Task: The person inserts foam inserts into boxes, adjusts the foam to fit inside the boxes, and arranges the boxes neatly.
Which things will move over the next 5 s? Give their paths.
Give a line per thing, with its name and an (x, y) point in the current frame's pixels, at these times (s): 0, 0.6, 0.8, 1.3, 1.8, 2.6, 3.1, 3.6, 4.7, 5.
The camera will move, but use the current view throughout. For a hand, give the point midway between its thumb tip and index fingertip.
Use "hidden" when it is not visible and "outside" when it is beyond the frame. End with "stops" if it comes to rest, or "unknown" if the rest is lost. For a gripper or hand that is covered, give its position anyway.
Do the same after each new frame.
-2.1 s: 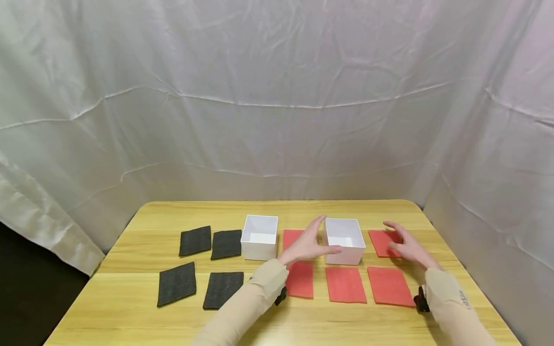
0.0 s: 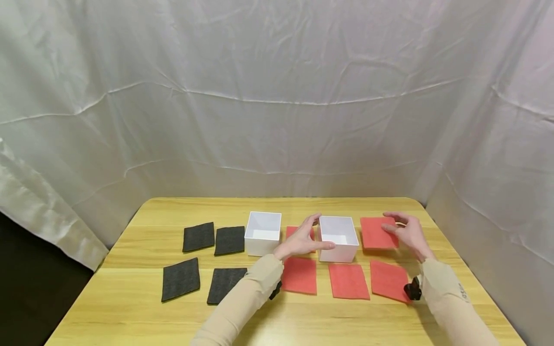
red foam square: (379, 233) (377, 224) (374, 223) (359, 223) (349, 226) (340, 228) stops
right hand: (384, 219) (383, 212) (379, 212) (366, 213) (355, 213) (346, 216) (342, 219) (341, 220) (347, 231) (344, 234)

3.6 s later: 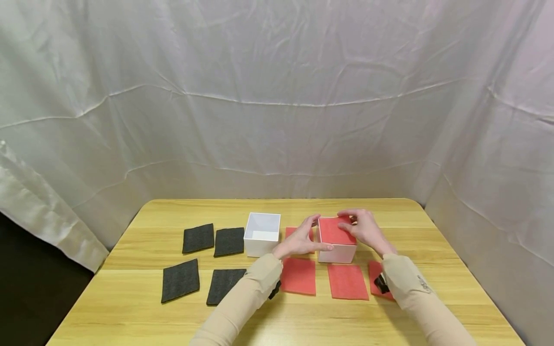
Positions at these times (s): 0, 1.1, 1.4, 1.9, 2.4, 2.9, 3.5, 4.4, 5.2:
right hand: (339, 220) (346, 232) (343, 234) (331, 235) (331, 235) (339, 235) (327, 234) (330, 236) (332, 235)

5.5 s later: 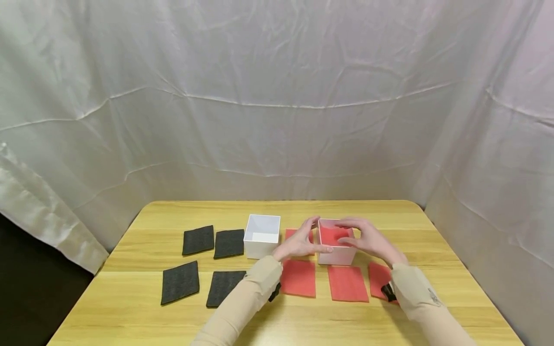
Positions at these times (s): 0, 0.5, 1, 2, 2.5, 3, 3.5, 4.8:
red foam square: (381, 279) (381, 279) (381, 279) (381, 279) (386, 284) (384, 284) (378, 275) (373, 245)
right hand: (337, 232) (365, 237) (380, 255) (381, 270) (383, 274) (382, 272) (384, 261) (384, 232)

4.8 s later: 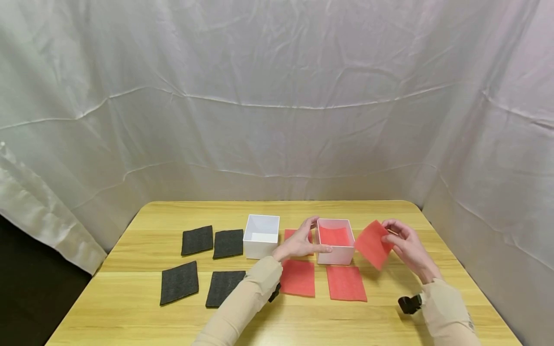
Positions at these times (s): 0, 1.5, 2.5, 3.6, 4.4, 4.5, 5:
red foam square: (375, 244) (350, 226) (339, 230) (337, 232) stops
right hand: (383, 232) (357, 214) (343, 214) (337, 219) stops

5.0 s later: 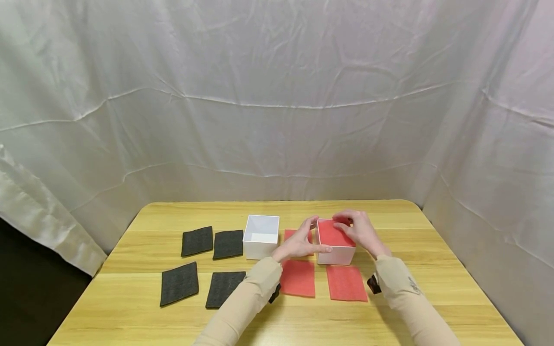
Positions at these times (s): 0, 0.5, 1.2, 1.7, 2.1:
right hand: (335, 222) (344, 231) (343, 234) (341, 236) (339, 237)

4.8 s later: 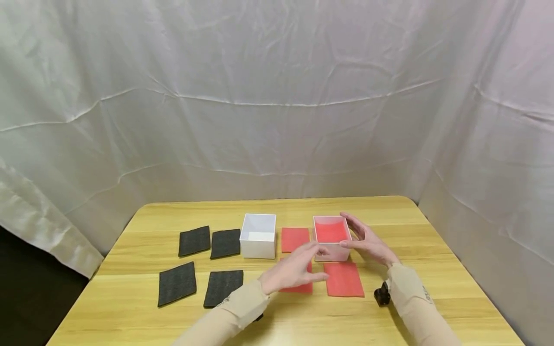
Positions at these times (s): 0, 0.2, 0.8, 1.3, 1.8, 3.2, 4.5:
red foam square: (344, 280) (344, 280) (344, 280) (342, 283) (341, 283) (332, 258) (331, 224)
left hand: (330, 264) (332, 276) (337, 287) (334, 288) (333, 289) (321, 252) (325, 218)

